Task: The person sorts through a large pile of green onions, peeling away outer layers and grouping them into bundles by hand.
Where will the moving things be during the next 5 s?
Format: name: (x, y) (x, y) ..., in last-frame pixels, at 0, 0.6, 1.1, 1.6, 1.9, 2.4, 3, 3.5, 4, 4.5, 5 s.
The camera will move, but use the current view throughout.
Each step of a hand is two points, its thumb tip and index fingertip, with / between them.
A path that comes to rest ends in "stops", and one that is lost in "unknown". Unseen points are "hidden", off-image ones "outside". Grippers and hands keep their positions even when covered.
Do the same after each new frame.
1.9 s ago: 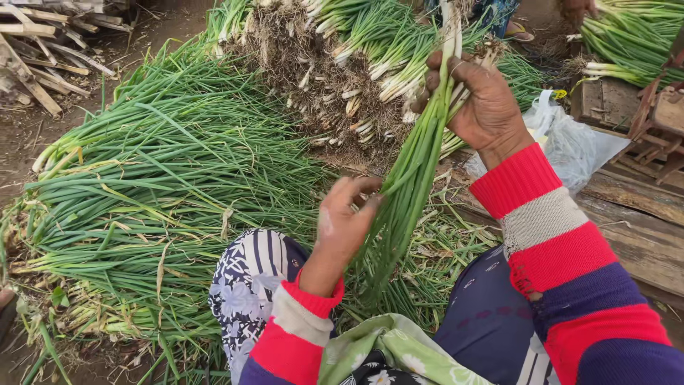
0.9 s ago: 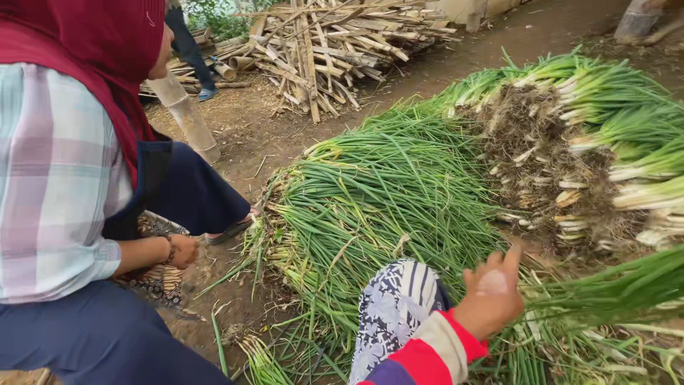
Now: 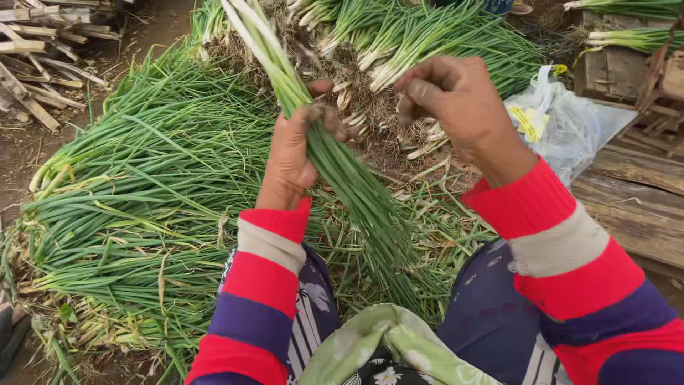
bunch of green onions with white stems: (321, 144) (279, 105) (274, 101) (246, 103) (218, 92) (214, 93) (146, 90) (131, 87) (210, 74) (371, 167) hidden
left hand: (325, 117)/(330, 93) (242, 41)/(237, 51) (247, 61)/(240, 63) (202, 74)/(199, 71) (163, 59)/(161, 57) (158, 45)/(166, 54) (76, 70)/(69, 70) (47, 64)/(37, 83) (223, 59)/(201, 44) (373, 197)/(363, 160) (348, 213)/(353, 201)
right hand: (405, 91)/(400, 96) (367, 150)/(368, 164) (339, 173)/(351, 170) (404, 85)/(401, 108) (396, 122)/(393, 119) (341, 148)/(348, 156) (375, 159)/(378, 168) (373, 119)/(372, 132) (365, 51)/(352, 23) (408, 140)/(407, 143) unknown

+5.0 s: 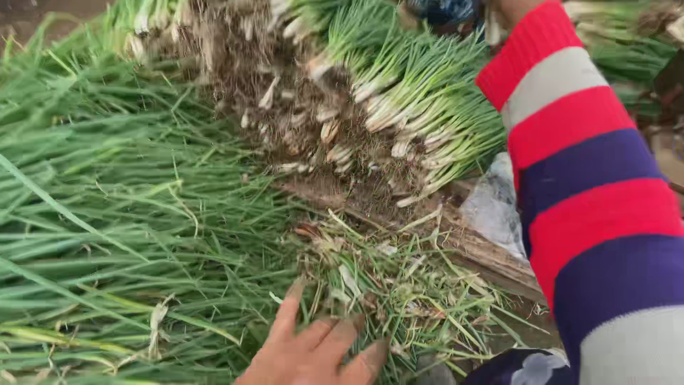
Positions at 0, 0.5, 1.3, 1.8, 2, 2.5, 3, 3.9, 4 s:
bunch of green onions with reddish stems: hidden hidden (342, 248) (371, 313) (360, 321) (355, 320) (357, 322) (332, 291) (331, 291)
left hand: (366, 371)/(373, 348) outside (284, 241)/(253, 217) (305, 183)/(261, 162) (296, 202)/(274, 181) (307, 202)/(305, 220) (312, 209)/(323, 229) (288, 189)/(282, 193) (276, 189)/(269, 189)

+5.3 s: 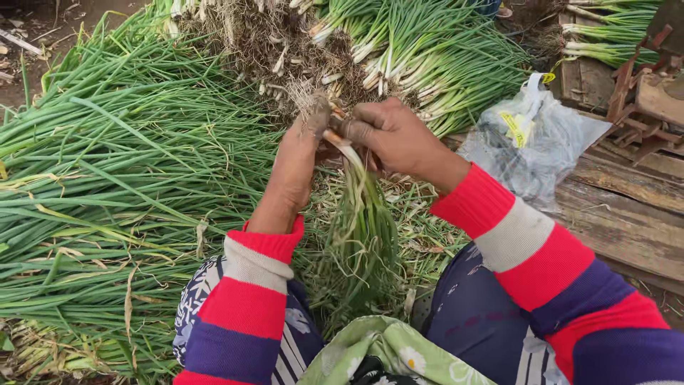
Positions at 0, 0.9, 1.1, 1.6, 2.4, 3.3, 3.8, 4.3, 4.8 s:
bunch of green onions with reddish stems: (361, 198) (342, 196) (315, 201) (321, 202) (319, 217) (323, 221) (278, 229) (224, 238) (207, 278)
left hand: (320, 114)/(333, 114) (348, 153)/(337, 120) (319, 123)/(282, 113) (295, 104)/(222, 97) (287, 138)/(269, 141) (278, 161)/(275, 155) unknown
right hand: (344, 127)/(352, 143) (359, 92)/(353, 117) (438, 49)/(448, 94) (336, 190)/(339, 178) (325, 184)/(322, 181) (307, 180)/(291, 169) unknown

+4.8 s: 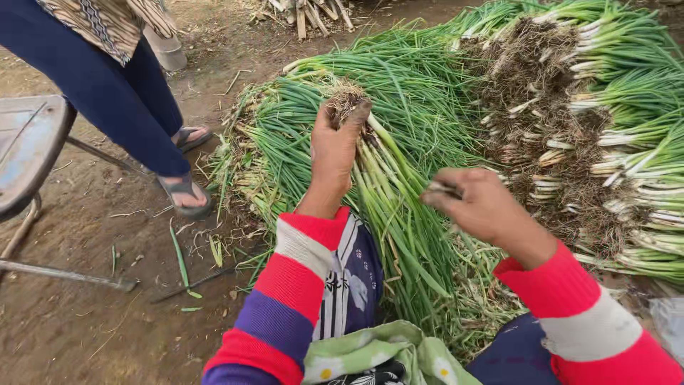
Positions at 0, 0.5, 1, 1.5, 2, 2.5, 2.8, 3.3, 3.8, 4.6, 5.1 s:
bunch of green onions with reddish stems: (390, 198) (411, 213) (411, 204) (391, 194) (401, 213) (396, 207) (402, 204) (413, 225) (434, 174) (492, 194) (516, 203)
left hand: (378, 99)/(336, 99) (401, 138)/(375, 127) (388, 126)/(360, 125) (372, 99)/(325, 106) (426, 131)/(392, 109) (385, 121)/(374, 110) (392, 108)/(373, 97) (425, 147)/(413, 124) (431, 74)/(384, 70) (511, 111)/(449, 105) (522, 136)/(470, 127)
right hand: (422, 199)/(430, 205) (419, 191)/(424, 209) (556, 168)/(551, 158) (426, 205)/(426, 194) (407, 204)/(411, 209) (572, 173)/(550, 153) (428, 227)/(433, 227) (670, 112)/(643, 128) (469, 241)/(458, 241) (516, 193)/(515, 196) (525, 178)/(530, 197)

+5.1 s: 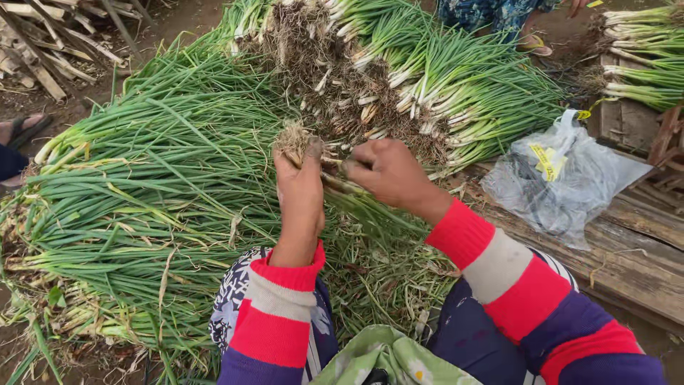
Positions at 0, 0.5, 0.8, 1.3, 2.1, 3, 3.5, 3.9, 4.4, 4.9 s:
bunch of green onions with reddish stems: (353, 192) (359, 190) (368, 199) (358, 223) (283, 231) (296, 269) (302, 258) (292, 243) (309, 264) (312, 245)
left hand: (319, 137)/(277, 143) (321, 143)/(294, 150) (340, 150)/(313, 147) (329, 189)/(329, 167) (265, 167)/(240, 142) (284, 204)/(280, 195) (292, 211)/(259, 196) (229, 188)/(227, 186) (277, 185)/(272, 192) (278, 167)/(273, 186)
right hand: (346, 168)/(360, 181) (345, 150)/(361, 150) (360, 180)/(368, 165) (343, 191)/(368, 205) (358, 190)/(383, 173) (286, 256)/(316, 260) (304, 221)/(314, 239) (363, 146)/(369, 182) (308, 217)/(320, 230) (317, 214)/(319, 208)

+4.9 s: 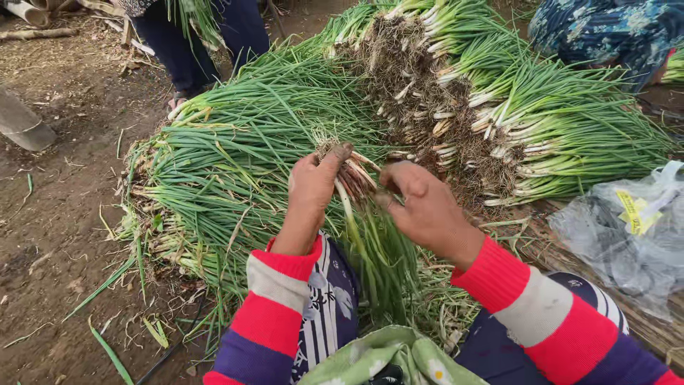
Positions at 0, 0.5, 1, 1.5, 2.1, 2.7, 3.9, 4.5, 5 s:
bunch of green onions with reddish stems: (369, 225) (374, 214) (384, 198) (373, 212) (379, 204) (378, 229) (389, 239) (390, 231) (396, 198)
left hand: (356, 152)/(347, 168) (350, 132)/(359, 146) (382, 174)/(364, 176) (330, 167)/(331, 169) (343, 143)/(342, 137) (356, 151)/(357, 155) (372, 162)/(372, 163) (368, 140)/(348, 149) (385, 139)/(376, 152)
right hand: (381, 197)/(383, 193) (390, 180)/(393, 186) (398, 171)/(398, 179) (388, 182)/(390, 184) (393, 166)/(393, 175) (379, 202)/(384, 197) (371, 217)/(386, 240) (400, 185)/(400, 186) (399, 170)/(402, 171)

